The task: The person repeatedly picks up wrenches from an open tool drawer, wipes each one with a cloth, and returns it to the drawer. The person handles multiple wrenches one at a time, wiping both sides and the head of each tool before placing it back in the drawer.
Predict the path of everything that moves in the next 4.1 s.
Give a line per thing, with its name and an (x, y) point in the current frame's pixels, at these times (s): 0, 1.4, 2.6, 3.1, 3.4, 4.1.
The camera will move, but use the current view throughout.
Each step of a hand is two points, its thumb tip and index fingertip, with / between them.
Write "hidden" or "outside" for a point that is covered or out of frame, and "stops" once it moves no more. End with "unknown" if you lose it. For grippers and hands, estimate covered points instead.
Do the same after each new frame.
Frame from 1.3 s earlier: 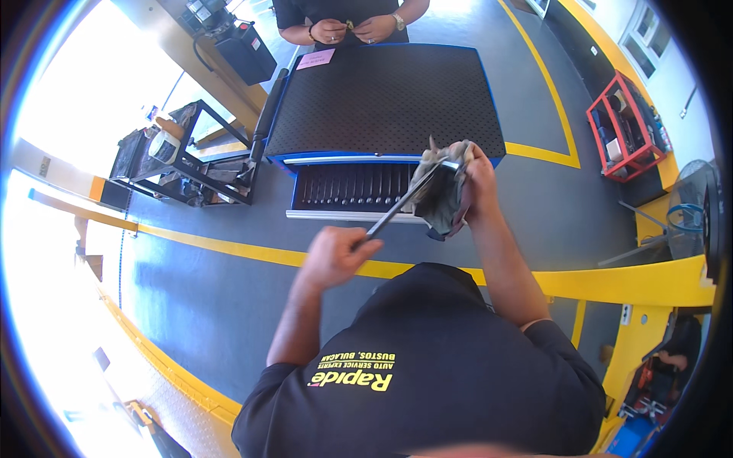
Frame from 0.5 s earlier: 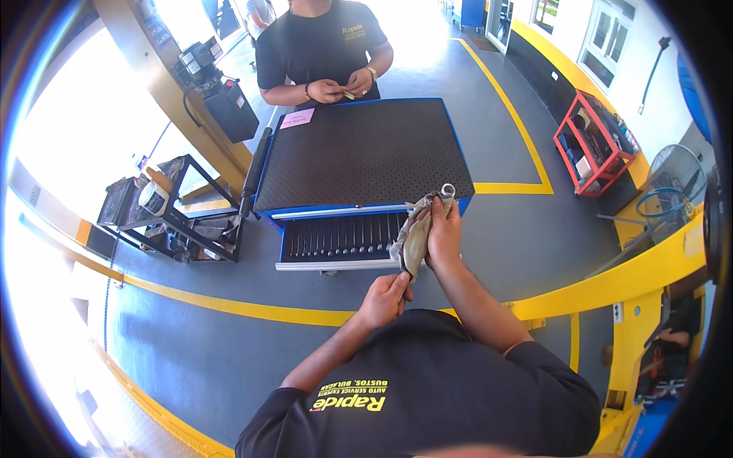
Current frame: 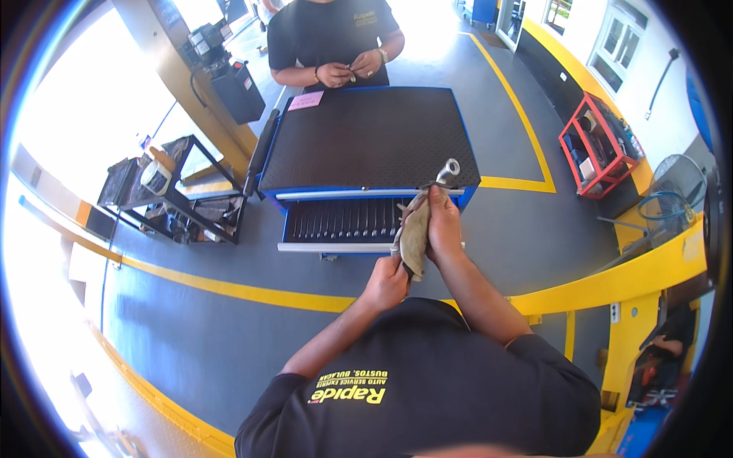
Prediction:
gray-green cleaning cloth: (413, 232) (431, 267) (454, 287) (476, 306) (454, 299) (434, 298)
silver offset ring wrench: (421, 218) (369, 230) (424, 236) (464, 253) (447, 247) (433, 252)
blue tool drawer: (353, 226) (353, 226) (353, 226) (382, 233) (372, 248) (368, 255)
left hand: (411, 258)/(414, 280) (301, 183)/(302, 205) (393, 208)/(398, 216) (370, 265)/(360, 257) (363, 301)/(359, 283) (425, 265)/(429, 242)
right hand: (435, 185)/(424, 198) (435, 250)/(418, 234) (437, 274)/(434, 272) (466, 283)/(466, 287) (450, 276)/(454, 276) (441, 270)/(434, 266)

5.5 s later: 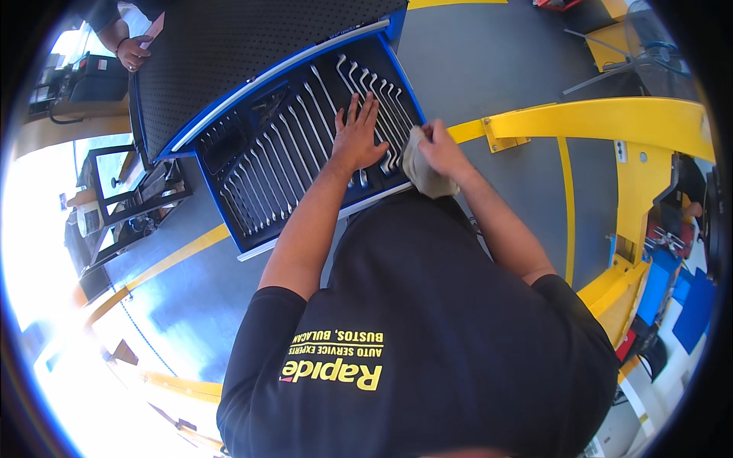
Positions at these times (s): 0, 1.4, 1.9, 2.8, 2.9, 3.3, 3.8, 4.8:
gray-green cleaning cloth: (424, 167) (452, 117) (389, 166) (396, 71) (393, 80) (399, 71) (401, 84) (354, 182)
silver offset ring wrench: (393, 116) (411, 115) (339, 121) (380, 141) (369, 127) (307, 147) (333, 158) (307, 148)
left hand: (385, 143)/(375, 101) (391, 98)/(387, 93) (303, 85)/(297, 86) (360, 193)/(360, 217) (343, 195)/(333, 216) (285, 198)/(265, 216) (318, 210)/(289, 229) (286, 100)/(280, 125)
right hand: (415, 139)/(420, 125) (470, 106)/(452, 97) (364, 136)/(358, 144) (436, 24)/(419, 22) (433, 33)/(411, 29) (435, 67)/(417, 53) (428, 87)/(412, 76) (304, 150)/(312, 140)

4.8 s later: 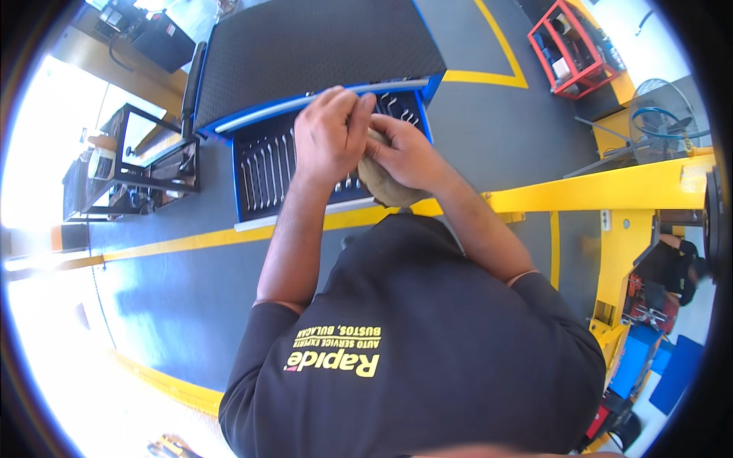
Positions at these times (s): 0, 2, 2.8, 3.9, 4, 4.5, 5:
gray-green cleaning cloth: (385, 179) (365, 201) (399, 207) (385, 206) (383, 205) (389, 207) (385, 210)
silver offset ring wrench: (369, 133) (329, 166) (327, 161) (334, 160) stops
left hand: (363, 100)/(349, 116) (218, 141)/(284, 163) (203, 116)/(241, 158) (213, 118)/(263, 166) (210, 119)/(261, 165) (202, 112)/(249, 160) (211, 115)/(260, 161)
right hand: (358, 142)/(361, 141) (345, 182)/(361, 188) (378, 175)/(382, 190) (375, 178)/(380, 192) (376, 178)/(377, 190) (380, 174)/(375, 191) (371, 183)/(372, 195)

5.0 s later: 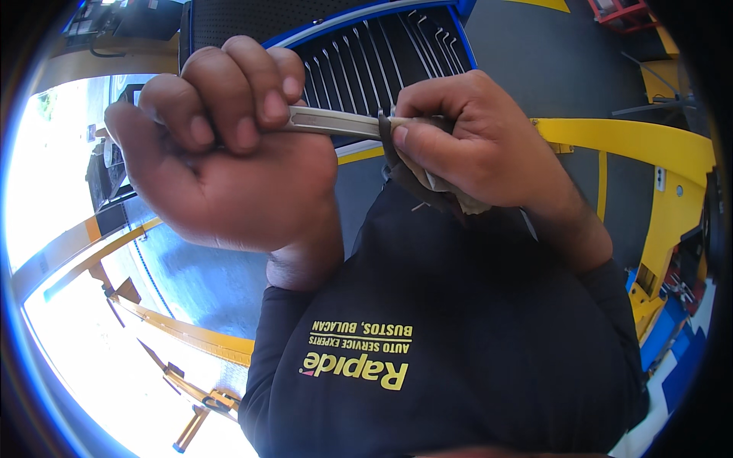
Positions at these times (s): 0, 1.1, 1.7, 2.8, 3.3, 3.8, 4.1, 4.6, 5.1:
gray-green cleaning cloth: (428, 174) (442, 196) (434, 177) (444, 180) (440, 183) (430, 178) (425, 164) (433, 168) (426, 171)
silver offset ring wrench: (334, 121) (335, 136) (350, 130) (346, 124) (349, 125) (356, 116) (352, 113) (340, 104) (352, 110)
left hand: (113, 120)/(199, 158) (117, 115)/(183, 150) (116, 147)/(224, 173) (123, 102)/(197, 144) (128, 100)/(206, 140) (143, 94)/(230, 133) (149, 85)/(235, 118) (150, 64)/(213, 96) (160, 70)/(229, 103)
right hand: (405, 136)/(408, 149) (416, 157)/(410, 175) (418, 137)/(415, 151) (423, 135)/(419, 159) (414, 139)/(419, 164) (411, 143)/(421, 154) (411, 116)/(416, 139) (412, 120)/(409, 144) (414, 124)/(407, 144)

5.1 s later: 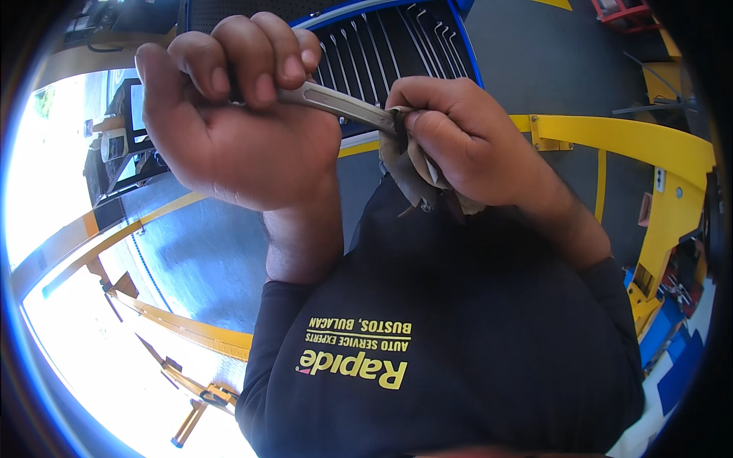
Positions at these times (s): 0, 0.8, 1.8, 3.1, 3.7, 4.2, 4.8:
gray-green cleaning cloth: (419, 167) (413, 158) (456, 32) (468, 122) (462, 134) (510, 96) (528, 147)
silver offset ring wrench: (341, 104) (308, 126) (388, 79) (395, 81) (393, 58) (452, 71) (417, 59)
left hand: (146, 68)/(214, 100) (138, 119)/(173, 135) (345, 134)/(339, 118) (346, 67)/(345, 62) (341, 18)/(339, 8) (387, 86)/(376, 66) (297, 13)/(303, 3)
right hand: (408, 119)/(400, 140) (405, 147)/(405, 137) (476, 17)/outside (472, 107)/(463, 85) (463, 113)/(447, 79) (522, 58)/(525, 45) (536, 97)/(494, 79)

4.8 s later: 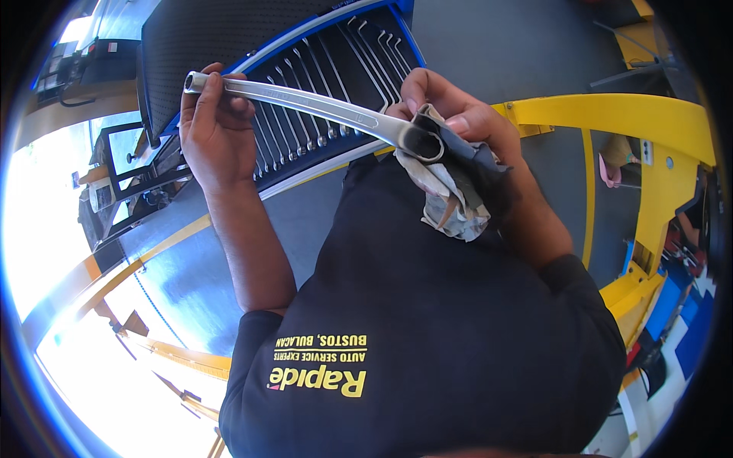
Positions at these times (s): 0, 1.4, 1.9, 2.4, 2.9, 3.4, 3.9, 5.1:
gray-green cleaning cloth: (454, 181) (371, 132) (385, 119) (359, 117) (384, 11) (445, 11) (489, 10) (479, 42)
silver offset ring wrench: (321, 106) (326, 95) (345, 77) (352, 95) (398, 60) (393, 61) (405, 79) (408, 81)
left hand: (207, 81)/(214, 67) (297, 61)/(297, 54) (316, 57)/(314, 51) (309, 51)/(312, 37) (377, 133)/(388, 133) (352, 145)/(343, 139) (348, 164)/(332, 148) (386, 151)/(376, 136)
right hand: (453, 122)/(409, 105) (366, 108)/(356, 82) (390, 88)/(377, 89) (347, 81)/(336, 87) outside (549, 43)/outside (589, 57)/outside (523, 25)/outside

